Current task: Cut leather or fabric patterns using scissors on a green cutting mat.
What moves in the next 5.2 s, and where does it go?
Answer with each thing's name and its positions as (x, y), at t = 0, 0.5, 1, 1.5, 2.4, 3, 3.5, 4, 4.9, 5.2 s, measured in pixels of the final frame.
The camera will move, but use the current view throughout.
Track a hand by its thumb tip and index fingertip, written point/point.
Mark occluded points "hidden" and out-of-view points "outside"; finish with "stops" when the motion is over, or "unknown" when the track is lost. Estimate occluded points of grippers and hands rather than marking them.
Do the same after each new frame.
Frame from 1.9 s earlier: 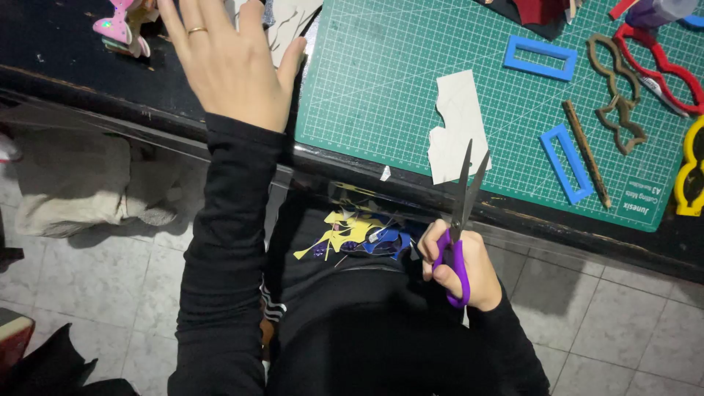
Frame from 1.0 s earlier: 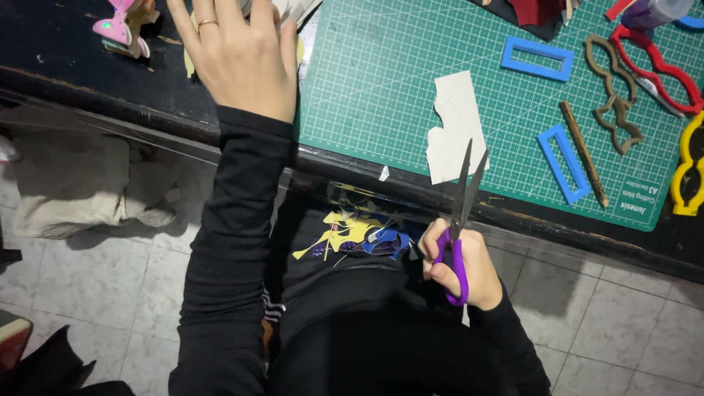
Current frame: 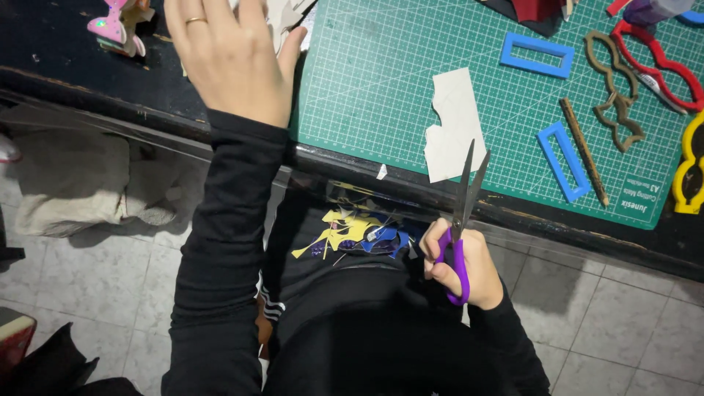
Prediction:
purple-handled scissors: (456, 231) (456, 232) (470, 227) (503, 226) (549, 186) (550, 211) (470, 244) (470, 228) stops
white leather piece with punched hole: (455, 124) (455, 124) (455, 124) (455, 124) (459, 167) (457, 164) (456, 164) (460, 175) stops
left hand: (288, 42)/(254, 14) (271, 31)/(250, 21) (371, 216)/(392, 167) (433, 134)/(453, 71) (492, 157)/(484, 143) (478, 177)/(475, 164) (481, 174)/(480, 155) (481, 189)/(478, 171) (479, 190)/(476, 174) (481, 192)/(473, 178)
right hand: (432, 270)/(436, 257) (430, 270)/(438, 258) (440, 263)/(448, 251) (473, 261)/(470, 249) (495, 190)/(493, 184) (503, 221)/(500, 224) (459, 295)/(450, 269) (451, 272)/(436, 248) (448, 266)/(448, 257) (450, 268)/(447, 253)

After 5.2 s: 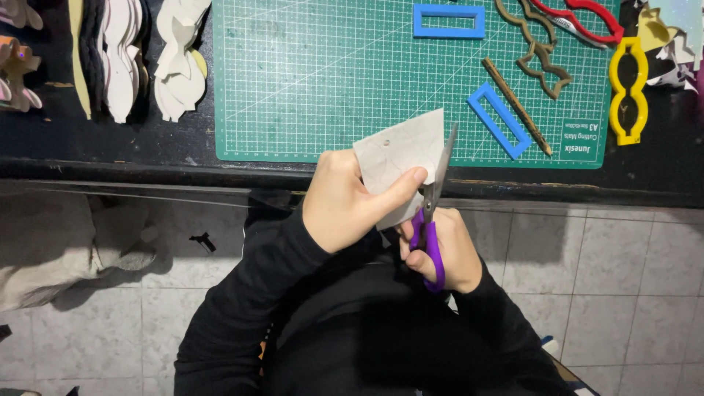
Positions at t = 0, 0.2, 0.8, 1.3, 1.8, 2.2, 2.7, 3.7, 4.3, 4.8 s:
white leather piece with punched hole: (400, 165) (401, 166) (399, 166) (398, 184) (397, 188) (400, 192) (400, 193) (406, 200) stops
left hand: (417, 178)/(412, 163) (418, 180)/(411, 161) (414, 173)/(412, 154) (413, 179)/(409, 169) (410, 182)/(398, 179) (415, 187)/(406, 180) (415, 187)/(407, 182) (421, 181)/(414, 175) stops
right hand: (407, 260)/(412, 239) (411, 260)/(416, 240) (407, 260)/(420, 244) (415, 262)/(412, 227) (421, 265)/(429, 245) (425, 265)/(434, 246) (425, 265)/(435, 247) (438, 272)/(432, 246) (428, 267)/(413, 246) (421, 261)/(404, 239)

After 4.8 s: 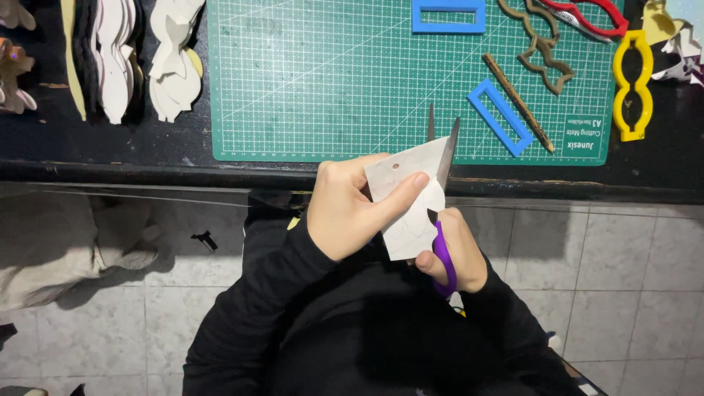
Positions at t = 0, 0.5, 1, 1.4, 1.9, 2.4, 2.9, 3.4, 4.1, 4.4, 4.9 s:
purple-handled scissors: (437, 211) (433, 212) (440, 210) (440, 206) (443, 206) (443, 208) (435, 208) (439, 211) (440, 212) (441, 210) (450, 203)
left hand: (420, 181)/(417, 174) (422, 180)/(418, 176) (425, 176)/(420, 170) (425, 179)/(423, 174) (425, 178)/(420, 170) (424, 181)/(421, 178) (426, 171)/(423, 162) (429, 176)/(428, 165) (424, 173)/(423, 168) (428, 179)/(425, 178) (418, 188)/(424, 163)
right hand: (420, 258)/(405, 236) (419, 262)/(413, 252) (419, 260)/(397, 204) (421, 257)/(401, 195) (426, 256)/(412, 173) (424, 252)/(404, 203) (416, 252)/(397, 219) (420, 253)/(401, 215) (423, 256)/(410, 232) (426, 251)/(413, 228) (427, 243)/(431, 231)

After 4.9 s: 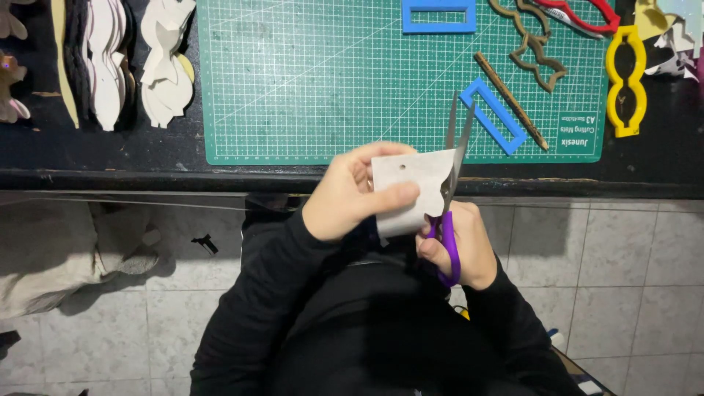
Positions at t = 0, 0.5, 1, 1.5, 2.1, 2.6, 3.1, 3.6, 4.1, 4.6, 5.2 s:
purple-handled scissors: (445, 202) (445, 202) (442, 214) (445, 215) (447, 216) (449, 216) (451, 216) (452, 217) (450, 216) (445, 215) (442, 218)
white leather piece with punched hole: (407, 192) (397, 174) (381, 179) (380, 179) (380, 177) (380, 176) (381, 177) (383, 179) (387, 185) (398, 189) (398, 192)
left hand: (411, 188)/(417, 162) (412, 180)/(421, 162) (396, 192)/(387, 199) (395, 194)/(390, 203) (396, 195)/(393, 202) (396, 196)/(396, 201) (400, 197)/(395, 201) (403, 193)/(401, 203) (409, 196)/(407, 204) (419, 197)/(410, 207) (419, 198)/(410, 209)
right hand: (422, 243)/(427, 230) (415, 247)/(415, 218) (455, 281)/(462, 248) (462, 282)/(468, 251) (463, 283)/(473, 251) (461, 281)/(479, 251) (463, 282)/(485, 252) (463, 282)/(484, 255) (465, 280)/(477, 252) (450, 282)/(439, 248) (435, 277)/(433, 253)

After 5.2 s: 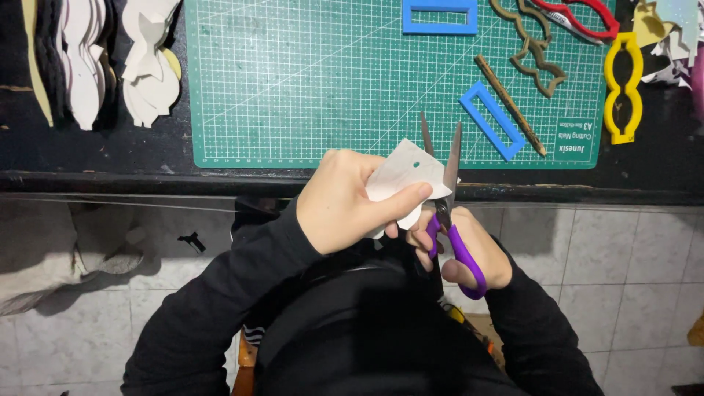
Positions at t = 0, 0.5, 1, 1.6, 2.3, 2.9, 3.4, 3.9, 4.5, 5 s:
purple-handled scissors: (443, 212) (441, 209) (431, 218) (478, 192) (506, 171) (487, 242) (416, 268) (405, 256) (406, 259) (408, 262)
white leather piece with punched hole: (403, 185) (400, 182) (398, 198) (360, 231) (416, 158) (395, 169) (398, 176) (400, 180) (400, 184) (404, 189)
left hand: (426, 191)/(413, 203) (424, 189)/(417, 196) (422, 204)/(415, 212) (366, 248)/(368, 221) (343, 144)/(340, 139) (383, 219)/(386, 214) (386, 224)/(387, 222) (388, 231)/(390, 230) (388, 233)/(389, 232) (390, 237)/(389, 236)
right hand: (437, 271)/(432, 247) (415, 255)/(435, 246) (418, 265)/(414, 253) (417, 225)/(444, 217) (435, 194)/(473, 196) (443, 270)/(462, 260) (409, 316)/(415, 299) (397, 307)/(395, 289) (398, 305)/(401, 294) (402, 308)/(404, 293)

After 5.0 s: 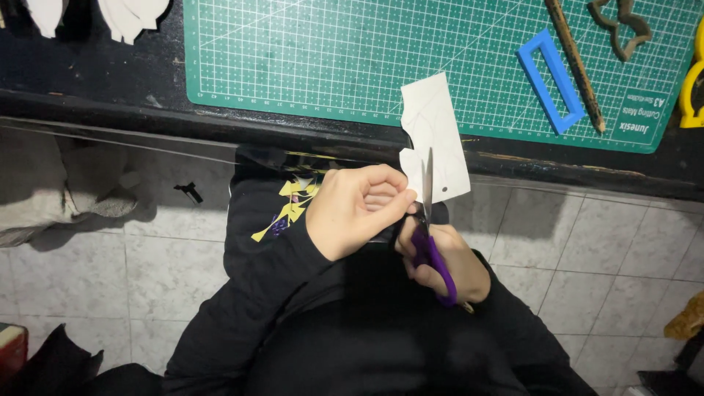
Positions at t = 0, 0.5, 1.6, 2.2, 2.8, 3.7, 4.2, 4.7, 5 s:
white leather piece with punched hole: (433, 139) (434, 141) (441, 151) (444, 158) (441, 148) (445, 151) (446, 150) (453, 151) (457, 151)
left hand: (410, 195)/(408, 193) (409, 197)/(406, 198) (408, 195)/(408, 198) (411, 201)/(408, 203) (413, 201)/(411, 197) (417, 194)/(415, 191) (417, 193)/(414, 188) (421, 185)/(418, 180) (424, 187)/(422, 182)
right hand: (417, 277)/(415, 257) (419, 277)/(426, 258) (426, 279)/(439, 260) (423, 282)/(437, 256) (423, 279)/(442, 255) (416, 277)/(413, 253) (408, 269)/(417, 252) (403, 268)/(417, 252) (409, 269)/(417, 247)

